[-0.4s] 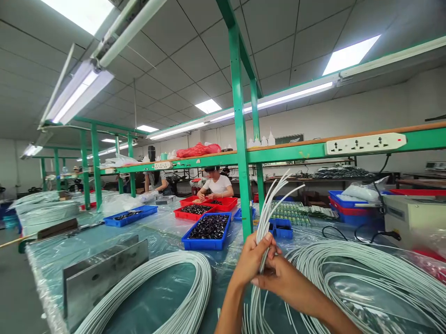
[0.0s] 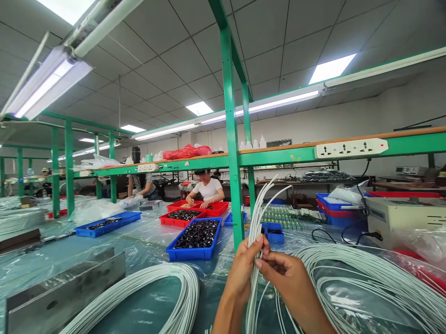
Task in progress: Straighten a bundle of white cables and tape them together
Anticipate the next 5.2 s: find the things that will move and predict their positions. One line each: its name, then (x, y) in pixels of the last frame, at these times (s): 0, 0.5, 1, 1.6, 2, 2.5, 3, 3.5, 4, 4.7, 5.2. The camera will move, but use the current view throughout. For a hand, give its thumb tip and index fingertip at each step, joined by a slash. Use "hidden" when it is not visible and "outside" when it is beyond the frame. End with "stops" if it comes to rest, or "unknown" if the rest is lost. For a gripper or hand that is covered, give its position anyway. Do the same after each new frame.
bundle of white cables: (254, 269) (255, 249) (271, 247) (272, 245) (275, 249) (270, 248) stops
left hand: (263, 236)/(266, 248) (266, 240)/(266, 244) (284, 249)/(279, 253) (282, 250)/(277, 252) (294, 256)/(279, 261) (287, 254)/(273, 259) (285, 245)/(278, 257) (283, 244)/(274, 261) (281, 244)/(283, 257) (278, 243)/(278, 259) (279, 247)/(282, 257)
right hand: (256, 260)/(259, 273) (298, 237)/(291, 248) (285, 244)/(282, 253) (310, 232)/(304, 244) (313, 232)/(307, 228) (308, 235)/(302, 231) (304, 237)/(298, 236) (303, 236)/(299, 245) (294, 236)/(290, 247) (307, 232)/(305, 252) (297, 234)/(294, 244)

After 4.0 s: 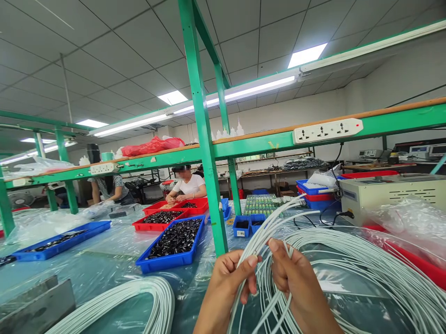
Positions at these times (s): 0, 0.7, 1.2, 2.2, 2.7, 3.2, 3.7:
bundle of white cables: (249, 254) (245, 253) (247, 255) (259, 282) (295, 288) (299, 283) (290, 285)
left hand: (257, 253)/(260, 266) (253, 251)/(255, 270) (255, 255)/(259, 266) (248, 252)/(240, 264) (244, 252)/(239, 260) (245, 247)/(239, 254) (248, 250)/(241, 263)
right hand: (272, 239)/(269, 250) (286, 233)/(286, 255) (275, 237)/(273, 246) (275, 238)/(274, 253) (313, 217)/(305, 227) (323, 214)/(318, 233) (322, 216)/(321, 236)

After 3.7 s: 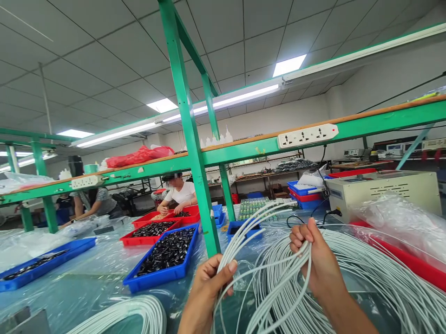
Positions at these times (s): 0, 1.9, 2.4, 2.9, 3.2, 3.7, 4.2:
bundle of white cables: (279, 292) (281, 304) (315, 280) (350, 254) (271, 318) outside outside
left hand: (238, 260)/(232, 274) (209, 229)/(210, 235) (241, 249)/(245, 258) (259, 169)/(297, 191) (303, 276)/(298, 280) (288, 290)/(288, 273) (282, 302)/(288, 305)
right hand: (305, 220)/(307, 239) (312, 183)/(312, 203) unknown

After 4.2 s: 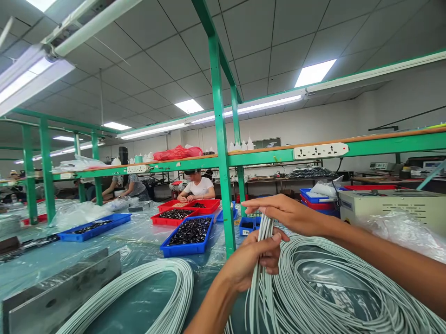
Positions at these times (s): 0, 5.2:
bundle of white cables: (261, 283) outside
left hand: (283, 237)/(286, 243) (249, 310)/(240, 300)

